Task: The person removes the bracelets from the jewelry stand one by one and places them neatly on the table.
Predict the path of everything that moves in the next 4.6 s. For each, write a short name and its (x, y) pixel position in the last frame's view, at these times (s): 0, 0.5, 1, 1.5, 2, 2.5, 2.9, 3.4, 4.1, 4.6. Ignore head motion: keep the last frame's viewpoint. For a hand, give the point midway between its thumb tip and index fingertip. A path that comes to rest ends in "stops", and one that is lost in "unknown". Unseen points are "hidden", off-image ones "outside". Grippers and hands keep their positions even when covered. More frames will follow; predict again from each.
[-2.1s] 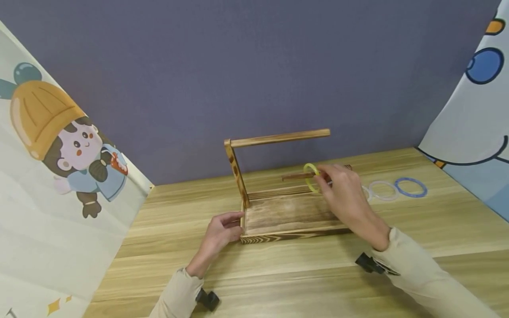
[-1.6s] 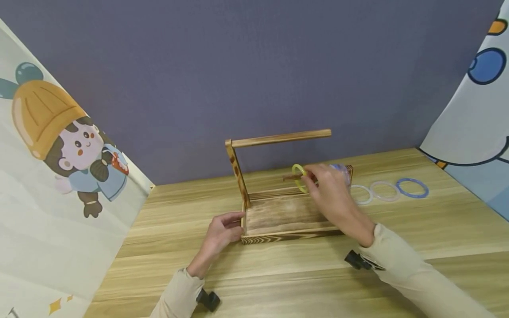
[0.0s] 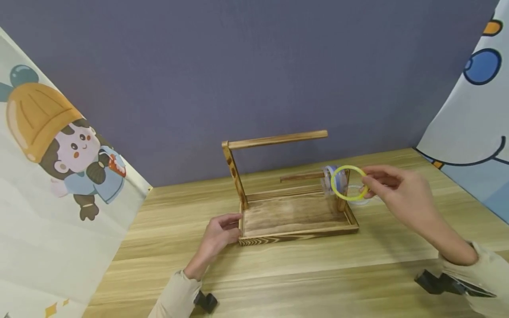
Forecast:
yellow bracelet: (350, 183) (371, 183) (367, 207) (368, 215) stops
right hand: (366, 176) (387, 175) (378, 195) (379, 207) (378, 209) (378, 209) (378, 209) (376, 203) (333, 184) (330, 189)

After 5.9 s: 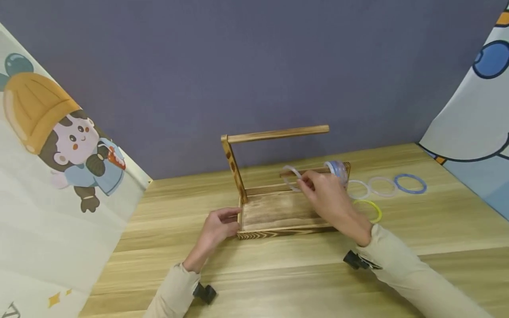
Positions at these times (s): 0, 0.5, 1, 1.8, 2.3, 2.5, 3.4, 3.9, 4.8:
translucent pale pink bracelet: (292, 178) (293, 189) (322, 192) (380, 187) (388, 195) (393, 200) (399, 209) stops
right hand: (302, 182) (301, 184) (337, 188) (393, 179) (398, 185) (403, 188) (409, 203) stops

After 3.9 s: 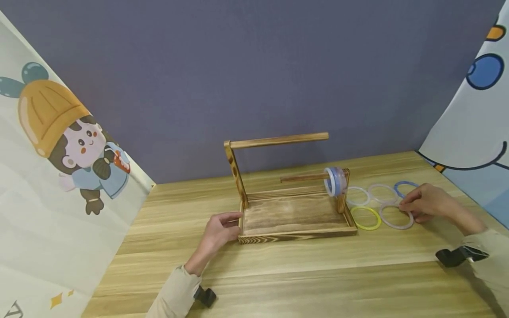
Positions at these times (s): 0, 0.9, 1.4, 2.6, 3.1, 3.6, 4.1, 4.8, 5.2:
translucent pale pink bracelet: (396, 216) (395, 215) (394, 216) (391, 240) stops
white bracelet: (330, 182) (330, 182) (330, 182) (330, 182) (330, 182) (331, 193) (328, 195) (324, 196) (323, 194)
right hand: (406, 210) (405, 211) (405, 209) (355, 175) (336, 172) (336, 186) (341, 194) (334, 194) (330, 192)

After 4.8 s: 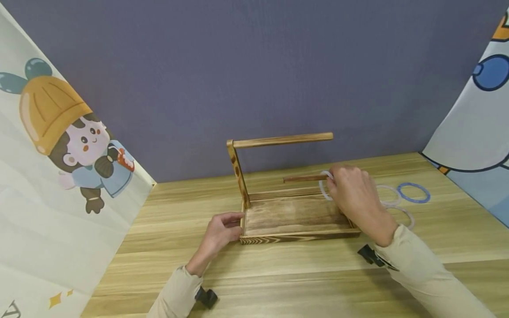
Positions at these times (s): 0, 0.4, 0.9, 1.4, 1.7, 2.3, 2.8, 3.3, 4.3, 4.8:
white bracelet: (327, 185) (326, 184) (319, 181) (307, 180) (294, 182) (286, 181) (321, 185) (376, 196) (421, 203) (429, 212)
right hand: (337, 183) (333, 181) (325, 174) (311, 175) (298, 177) (291, 175) (332, 178) (391, 188) (441, 202) (453, 209)

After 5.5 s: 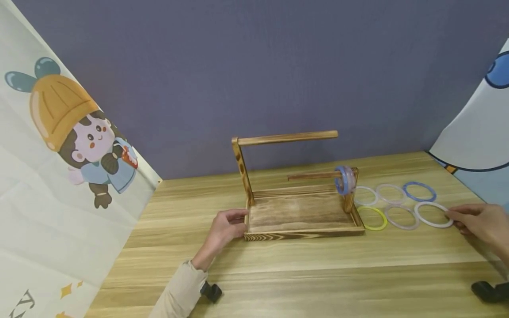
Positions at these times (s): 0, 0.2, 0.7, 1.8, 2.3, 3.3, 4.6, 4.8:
blue bracelet: (342, 180) (342, 180) (342, 180) (342, 180) (342, 180) (337, 181) (295, 180) (293, 180)
right hand: (458, 213) (458, 213) (456, 215) (398, 174) (349, 172) (347, 177) (302, 172) (299, 173)

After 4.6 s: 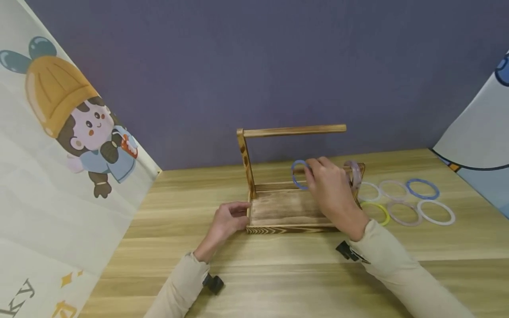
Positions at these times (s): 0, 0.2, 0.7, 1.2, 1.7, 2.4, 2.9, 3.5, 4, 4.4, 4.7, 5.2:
blue bracelet: (301, 175) (299, 175) (295, 174) (308, 175) (339, 195) (377, 223) (391, 239) (389, 243) (386, 242) stops
right hand: (309, 166) (305, 168) (304, 166) (321, 168) (355, 187) (391, 215) (403, 229) (398, 235) (394, 235) (393, 235) (393, 235) (394, 224)

